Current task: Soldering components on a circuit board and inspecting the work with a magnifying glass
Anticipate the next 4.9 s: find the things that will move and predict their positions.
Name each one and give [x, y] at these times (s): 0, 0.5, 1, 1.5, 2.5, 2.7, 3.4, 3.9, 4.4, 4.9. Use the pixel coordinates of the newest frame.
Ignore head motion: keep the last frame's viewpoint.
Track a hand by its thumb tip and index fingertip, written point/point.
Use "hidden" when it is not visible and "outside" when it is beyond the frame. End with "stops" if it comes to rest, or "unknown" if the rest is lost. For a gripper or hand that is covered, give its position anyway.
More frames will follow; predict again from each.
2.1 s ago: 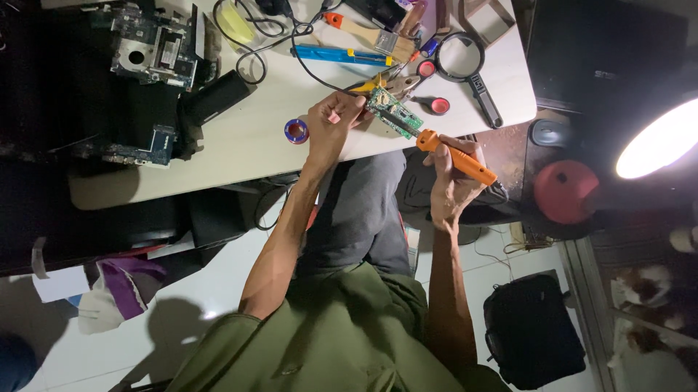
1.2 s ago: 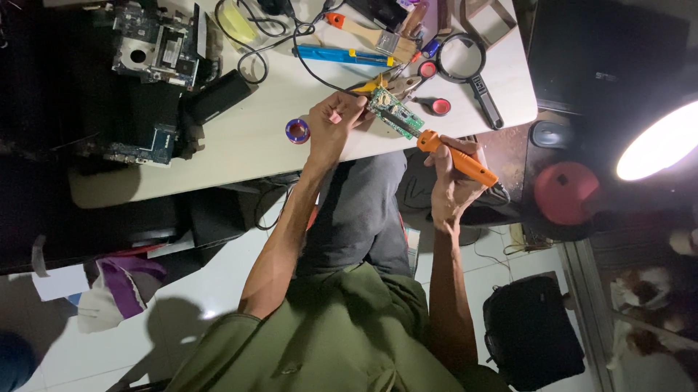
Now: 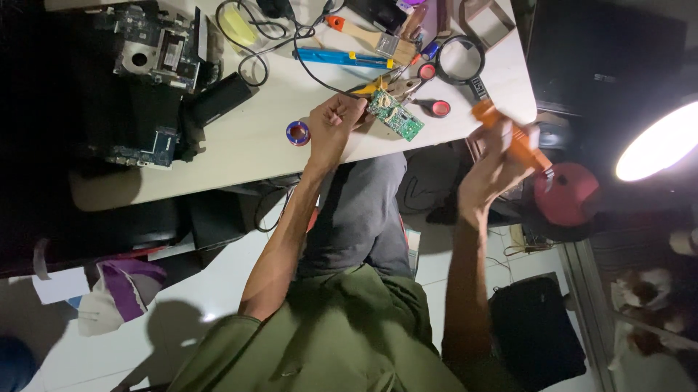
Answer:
orange soldering iron: [502, 126] [596, 12] outside [568, 30] stops
black magnifying glass: [467, 74] [467, 74] [467, 74] [467, 74] [398, 135] stops
left hand: [365, 100]/[361, 114] [365, 101]/[360, 114] [365, 104]/[361, 114] [367, 102]/[363, 113] [357, 106]/[351, 116] [360, 111]/[355, 116] [362, 113]/[353, 117] [363, 112]/[352, 114] [371, 117]/[365, 100] [370, 105]/[368, 98]
right hand: [502, 120]/[490, 115] [587, 2]/[578, 5] outside/[561, 2] [490, 46]/[497, 50] [406, 155]/[425, 134] stops

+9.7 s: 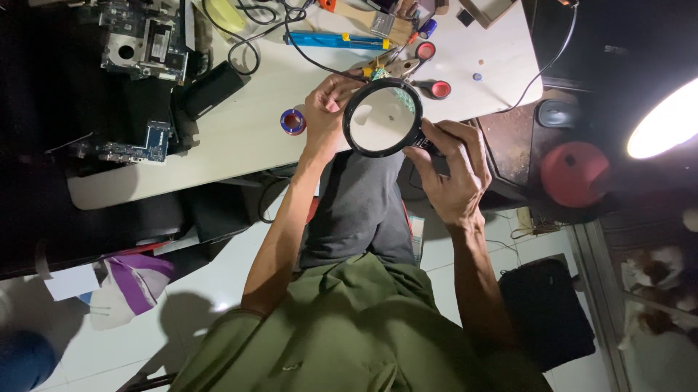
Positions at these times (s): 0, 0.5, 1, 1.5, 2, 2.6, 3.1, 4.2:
black magnifying glass: [396, 125] [396, 125] [396, 126] [396, 125] [396, 125] [396, 125] [397, 125] [469, 45]
right hand: [409, 146]/[426, 127] [408, 145]/[427, 127] [410, 147]/[427, 127] [408, 145]/[427, 127] [408, 145]/[427, 126] [408, 145]/[426, 126] [409, 145]/[427, 127] [435, 47]/[435, 43]

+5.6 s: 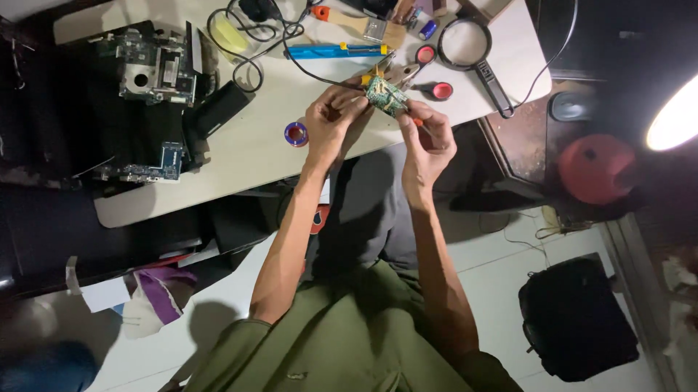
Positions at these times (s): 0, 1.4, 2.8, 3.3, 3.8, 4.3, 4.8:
thin screwdriver with orange collar: [417, 121] [399, 129] [396, 124] [397, 124] [422, 108] stops
right hand: [404, 114]/[415, 112] [391, 121]/[394, 120] [386, 116]/[392, 116] [390, 117]/[395, 115] [403, 101]/[411, 99] [402, 101]/[409, 98] [398, 103]/[405, 99]

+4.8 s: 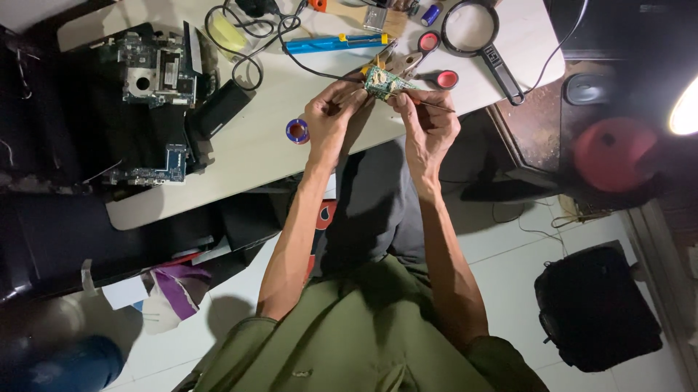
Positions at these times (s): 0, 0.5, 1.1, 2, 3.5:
thin screwdriver with orange collar: [420, 102] [419, 104] [412, 104] [373, 130] [369, 127]
right hand: [398, 96]/[404, 91] [397, 97]/[404, 92] [395, 95]/[403, 96] [373, 118]/[372, 125] [367, 117]/[368, 127]

